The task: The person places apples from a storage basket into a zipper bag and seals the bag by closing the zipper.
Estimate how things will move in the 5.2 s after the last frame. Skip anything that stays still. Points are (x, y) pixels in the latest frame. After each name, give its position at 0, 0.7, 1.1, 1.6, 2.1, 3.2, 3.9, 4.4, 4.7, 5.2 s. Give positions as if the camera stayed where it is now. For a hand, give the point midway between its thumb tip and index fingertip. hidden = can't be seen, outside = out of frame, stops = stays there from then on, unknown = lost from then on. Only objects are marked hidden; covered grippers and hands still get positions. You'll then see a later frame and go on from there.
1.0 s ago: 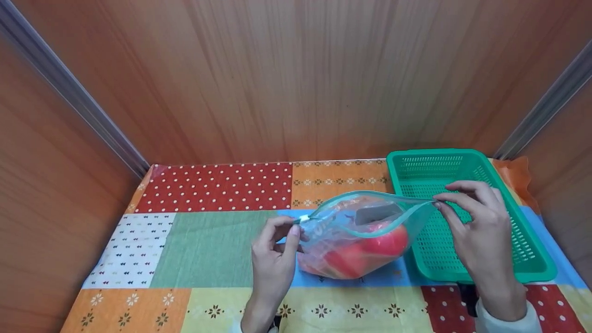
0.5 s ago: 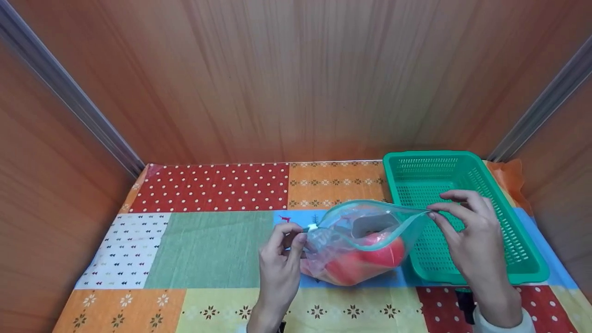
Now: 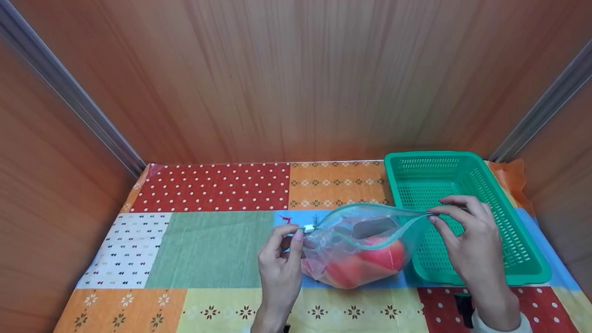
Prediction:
clear zipper bag of apples: (357, 248) (354, 252) (377, 252) (376, 252) (346, 252) (334, 242) (332, 239) (330, 238) (329, 242) (329, 253)
left hand: (300, 231) (293, 229) (296, 231) (295, 231) (294, 227) (269, 216) (258, 210) (255, 206) (256, 209) (260, 217)
right hand: (427, 216) (373, 234) (300, 236) (300, 229) (319, 220) (367, 207) (389, 202) (396, 200) (392, 209) (385, 231)

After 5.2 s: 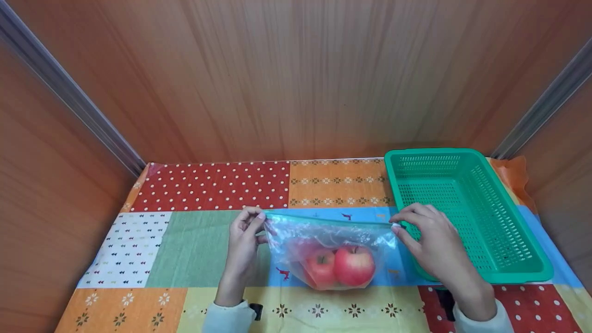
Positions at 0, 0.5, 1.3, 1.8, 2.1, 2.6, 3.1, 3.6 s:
clear zipper bag of apples: (330, 251) (333, 265) (333, 280) (333, 280) (333, 280) (321, 269) (324, 254) (324, 251)
left hand: (261, 215) (265, 232) (276, 236) (284, 240) (285, 240) (277, 217) (278, 193) (280, 189)
right hand: (386, 228) (380, 251) (368, 256) (355, 243) (357, 246) (358, 217) (357, 192) (352, 186)

